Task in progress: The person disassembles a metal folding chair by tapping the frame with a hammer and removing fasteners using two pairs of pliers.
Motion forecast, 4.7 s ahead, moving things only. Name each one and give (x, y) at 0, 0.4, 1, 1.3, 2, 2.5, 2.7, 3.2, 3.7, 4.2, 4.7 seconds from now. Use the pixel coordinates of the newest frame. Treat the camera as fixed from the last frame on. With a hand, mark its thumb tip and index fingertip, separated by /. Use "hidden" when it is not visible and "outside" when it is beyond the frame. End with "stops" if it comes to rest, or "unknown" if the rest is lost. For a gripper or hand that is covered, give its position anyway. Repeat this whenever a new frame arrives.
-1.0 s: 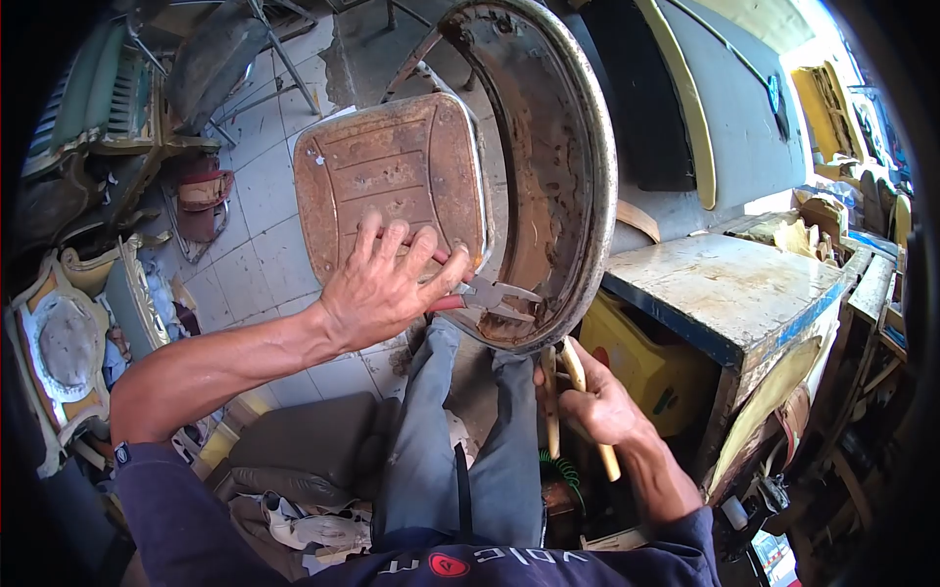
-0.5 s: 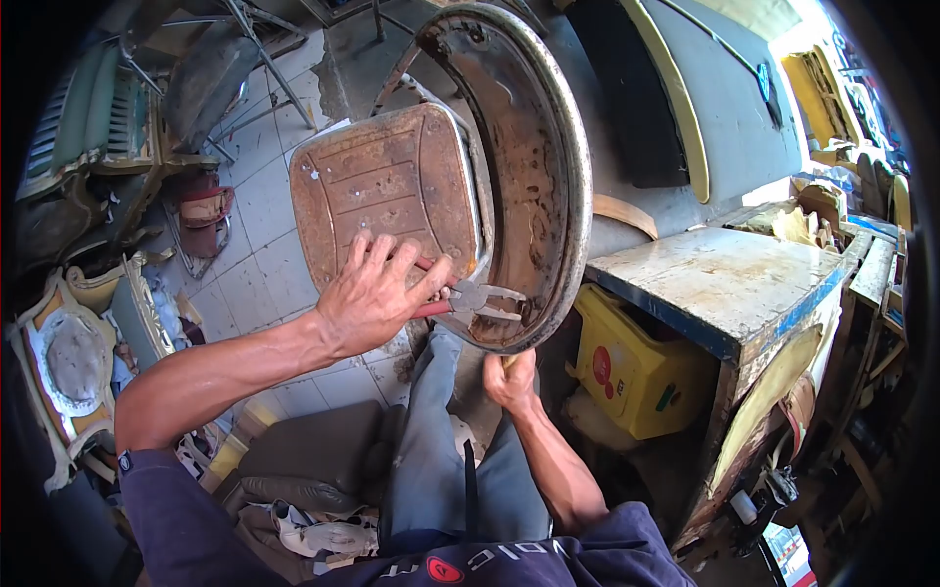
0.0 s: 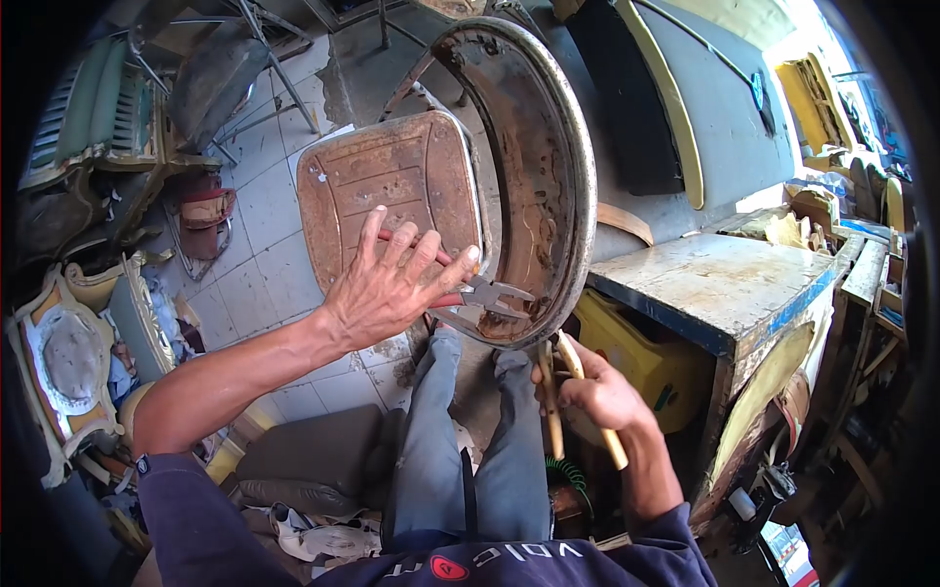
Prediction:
red-handled pliers: (467, 289) (469, 288) (458, 286) (456, 303) (468, 295) (465, 297) (465, 303) (435, 309) (460, 307) (459, 305) (452, 314)
yellow-handled pliers: (567, 380) (584, 369) (533, 377) (576, 374) (582, 377) (569, 378) (528, 376) (536, 375) (582, 373) stops
left hand: (448, 302)/(471, 255) (449, 302)/(479, 254) (399, 309)/(454, 261) (417, 311)/(452, 268) (444, 314)/(465, 263) (443, 309)/(458, 262) (434, 321)/(450, 280) (393, 346)/(430, 300) (424, 354)/(460, 294) (434, 352)/(461, 300) (417, 352)/(432, 323)
right hand: (562, 395)/(534, 345) (586, 385)/(549, 349) (529, 398)/(520, 341) (571, 389)/(539, 351) (577, 384)/(545, 352) (561, 391)/(535, 346) (522, 385)/(517, 336) (528, 389)/(528, 329) (587, 388)/(553, 359) (582, 384)/(547, 349) (582, 390)/(549, 352)

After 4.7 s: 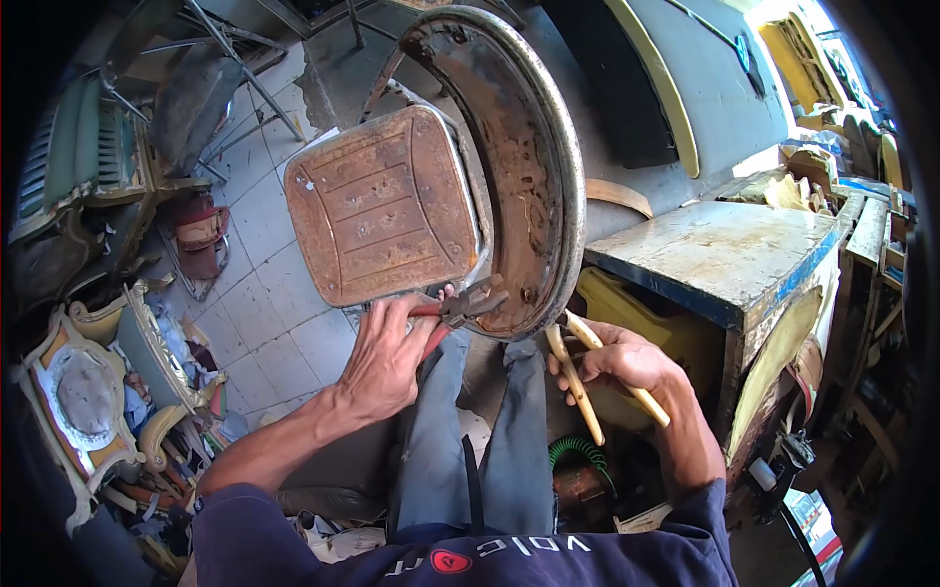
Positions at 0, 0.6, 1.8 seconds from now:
red-handled pliers: (449, 311) (459, 290) (466, 288)
yellow-handled pliers: (585, 361) (582, 362) (566, 371)
left hand: (418, 353)/(431, 323) (437, 307)/(421, 283) (427, 309)/(414, 291)
right hand: (589, 377)/(551, 340) (579, 379)/(543, 337) (554, 376)/(541, 315)

